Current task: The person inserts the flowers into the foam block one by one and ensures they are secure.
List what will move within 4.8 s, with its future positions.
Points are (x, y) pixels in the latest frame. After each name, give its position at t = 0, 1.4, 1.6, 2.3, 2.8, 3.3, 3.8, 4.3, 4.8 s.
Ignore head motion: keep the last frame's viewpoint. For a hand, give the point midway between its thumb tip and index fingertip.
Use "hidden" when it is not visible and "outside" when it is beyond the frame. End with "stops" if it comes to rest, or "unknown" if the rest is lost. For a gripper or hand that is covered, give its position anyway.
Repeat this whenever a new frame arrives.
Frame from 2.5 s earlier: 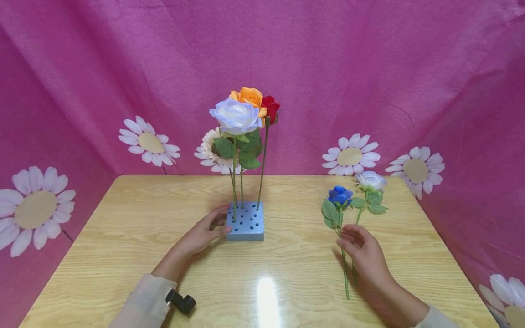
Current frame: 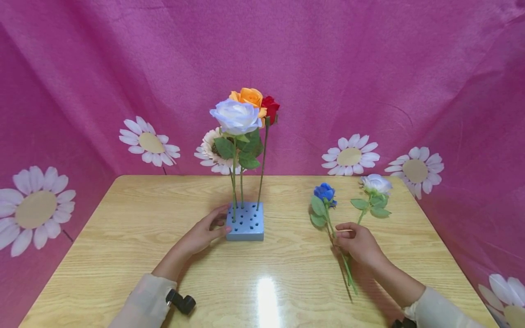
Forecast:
blue artificial rose: (329, 221) (319, 221) (319, 220) (312, 212) (304, 203) (298, 192) (289, 186) (279, 178) (269, 171)
right hand: (335, 231) (319, 243) (318, 243) (310, 237) (301, 232) (294, 226) (284, 221) (273, 213) (263, 205)

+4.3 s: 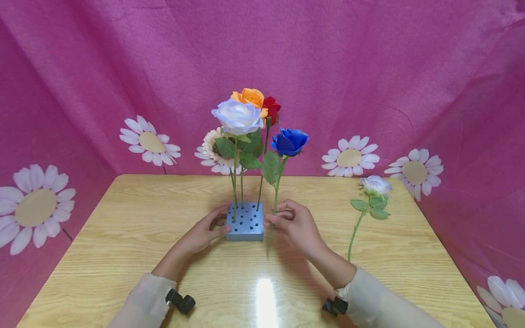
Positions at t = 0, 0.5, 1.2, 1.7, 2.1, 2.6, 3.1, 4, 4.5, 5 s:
blue artificial rose: (279, 179) (269, 171) (258, 168) (254, 168) (252, 169) (249, 173) (248, 175) (254, 176) stops
right hand: (273, 214) (264, 205) (252, 198) (249, 195) (247, 197) (244, 201) (244, 203) (245, 203) (251, 201) (257, 204)

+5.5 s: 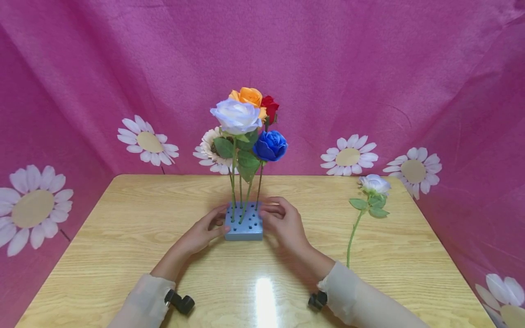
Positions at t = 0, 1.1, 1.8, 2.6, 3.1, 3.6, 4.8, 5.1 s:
right hand: (265, 206) (287, 212) (304, 217) (323, 224) (338, 226) (349, 230) (349, 237) (349, 238)

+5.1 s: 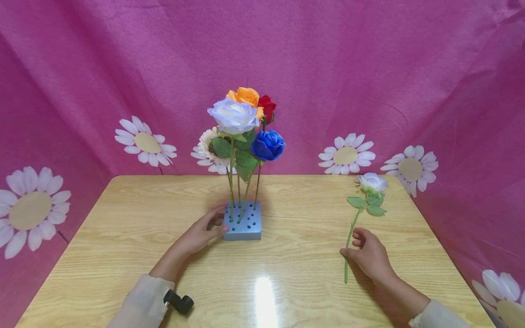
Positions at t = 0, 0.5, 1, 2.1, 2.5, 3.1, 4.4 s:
pale lavender artificial rose: (357, 215) (348, 214) (340, 212) (346, 210) (346, 210) (339, 209) (331, 206)
right hand: (347, 236) (348, 236) (345, 237) (347, 234) (342, 235) (337, 233) (329, 236)

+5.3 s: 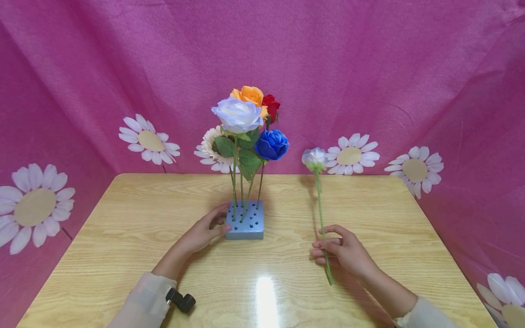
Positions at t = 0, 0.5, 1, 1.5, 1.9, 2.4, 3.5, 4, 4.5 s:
pale lavender artificial rose: (319, 197) (309, 191) (302, 183) (294, 181) (289, 180) (280, 170) (295, 150) (284, 147) (276, 148)
right hand: (320, 234) (312, 231) (304, 227) (297, 221) (292, 218) (286, 213) (283, 197) (274, 193) (268, 190)

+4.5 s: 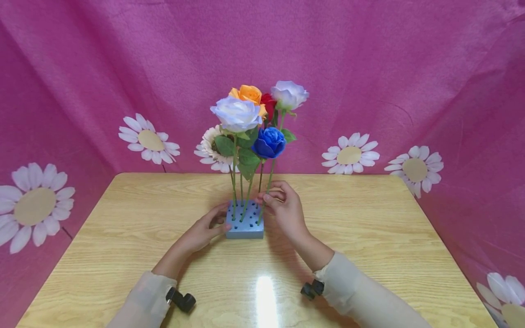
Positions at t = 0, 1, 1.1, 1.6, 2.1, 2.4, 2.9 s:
pale lavender artificial rose: (276, 148) (270, 161) stops
right hand: (268, 190) (264, 197) stops

